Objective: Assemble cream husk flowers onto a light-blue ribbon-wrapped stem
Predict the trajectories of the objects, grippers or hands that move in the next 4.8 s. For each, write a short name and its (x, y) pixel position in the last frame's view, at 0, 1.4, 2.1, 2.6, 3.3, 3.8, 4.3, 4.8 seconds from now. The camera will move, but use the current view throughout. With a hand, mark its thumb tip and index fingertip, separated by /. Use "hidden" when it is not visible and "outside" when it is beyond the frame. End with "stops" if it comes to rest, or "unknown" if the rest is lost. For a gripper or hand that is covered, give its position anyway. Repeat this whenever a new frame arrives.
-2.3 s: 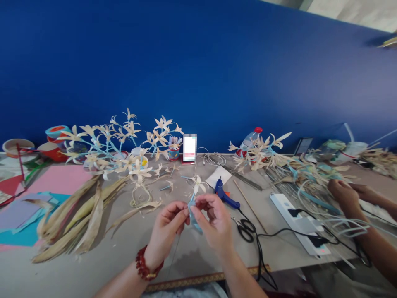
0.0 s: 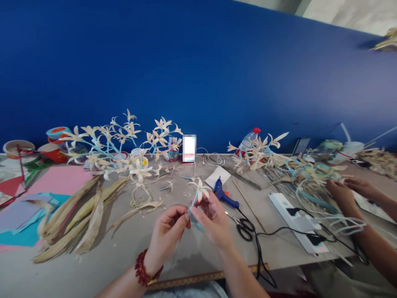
cream husk flower with light-blue ribbon-wrapped stem: (195, 200) (197, 204) (203, 211) (202, 212) (197, 205) (193, 203) stops
left hand: (190, 214)/(191, 217) (189, 218)/(190, 223) (194, 225)/(191, 231) (193, 225)/(190, 228) (190, 218)/(188, 222) (188, 210)/(188, 212) (189, 212)/(187, 215) (188, 212)/(185, 215)
right hand: (193, 208)/(197, 205) (192, 214)/(191, 205) (192, 231)/(189, 223) (199, 231)/(193, 225) (194, 215)/(192, 212) (192, 211)/(192, 211) (194, 209)/(192, 210) (192, 213)/(192, 210)

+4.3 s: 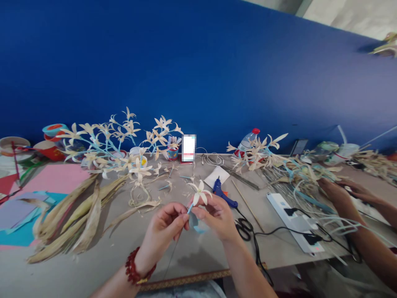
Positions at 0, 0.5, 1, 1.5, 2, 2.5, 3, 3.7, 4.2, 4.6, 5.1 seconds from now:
left hand: (189, 213)/(186, 216) (188, 212)/(185, 215) (187, 214)/(185, 217) (186, 213)/(185, 217) (187, 212)/(187, 218) (189, 212)/(187, 215) (189, 213)/(187, 213) (190, 211)/(188, 216) (187, 209)/(188, 210) (187, 209)/(190, 212) (188, 214)/(195, 215)

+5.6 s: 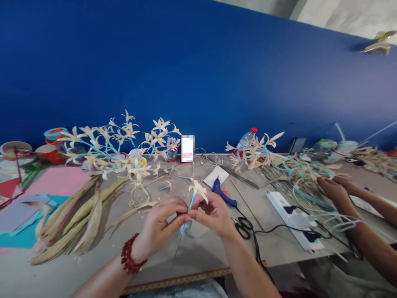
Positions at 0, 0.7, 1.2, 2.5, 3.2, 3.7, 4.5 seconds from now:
cream husk flower with light-blue ribbon-wrapped stem: (193, 199) (180, 195) (176, 196) (177, 202) (177, 202) (178, 203) (177, 206)
left hand: (190, 216)/(191, 220) (181, 201)/(179, 208) (180, 203)/(179, 208) (190, 212)/(186, 211) (188, 210)/(185, 212) (188, 212)/(187, 213) (186, 213)/(190, 213)
right hand: (190, 213)/(195, 209) (178, 212)/(185, 209) (183, 208)/(185, 211) (194, 214)/(194, 221) (192, 208)/(194, 214) (191, 215)/(194, 212) (189, 215)/(188, 217)

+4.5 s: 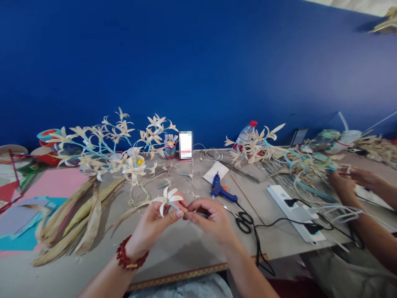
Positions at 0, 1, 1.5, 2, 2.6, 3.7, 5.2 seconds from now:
cream husk flower with light-blue ribbon-wrapped stem: (174, 205) (176, 203) (175, 205) (171, 196) (172, 193) (174, 191) (174, 195)
left hand: (183, 212)/(187, 211) (182, 210)/(182, 209) (181, 213)/(183, 214) (178, 205)/(177, 205) (179, 200)/(179, 202) (177, 200)/(177, 201) (178, 203)/(176, 204)
right hand: (186, 214)/(186, 215) (188, 213)/(189, 218) (186, 217)/(188, 218) (180, 207)/(182, 209) (181, 204)/(183, 205) (180, 204)/(181, 210) (179, 205)/(179, 210)

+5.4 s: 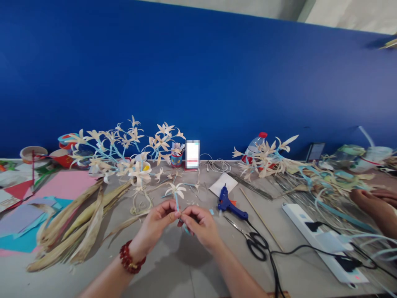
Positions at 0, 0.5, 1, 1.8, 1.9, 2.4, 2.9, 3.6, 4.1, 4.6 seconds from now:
blue hot glue gun: (228, 204) (228, 204) (228, 204) (228, 204) (228, 204) (225, 204) (225, 202) (227, 200) (242, 190) (210, 237)
right hand: (182, 215)/(182, 222) (182, 216)/(186, 224) (185, 211)/(184, 211) (229, 206)/(229, 201) (234, 207)/(234, 199) (232, 214)/(232, 203) (229, 210)/(229, 199) (231, 210)/(231, 203) (242, 192)/(233, 194) (215, 248)/(209, 229)

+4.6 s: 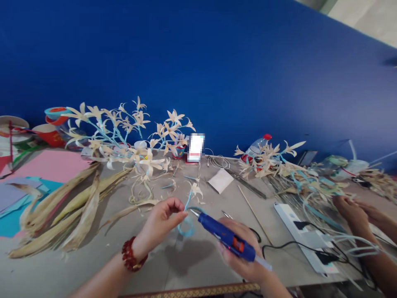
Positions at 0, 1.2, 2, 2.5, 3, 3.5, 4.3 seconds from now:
right hand: (223, 243)/(220, 226) (218, 240)/(214, 228) (217, 242)/(217, 241) (219, 239)/(218, 236) stops

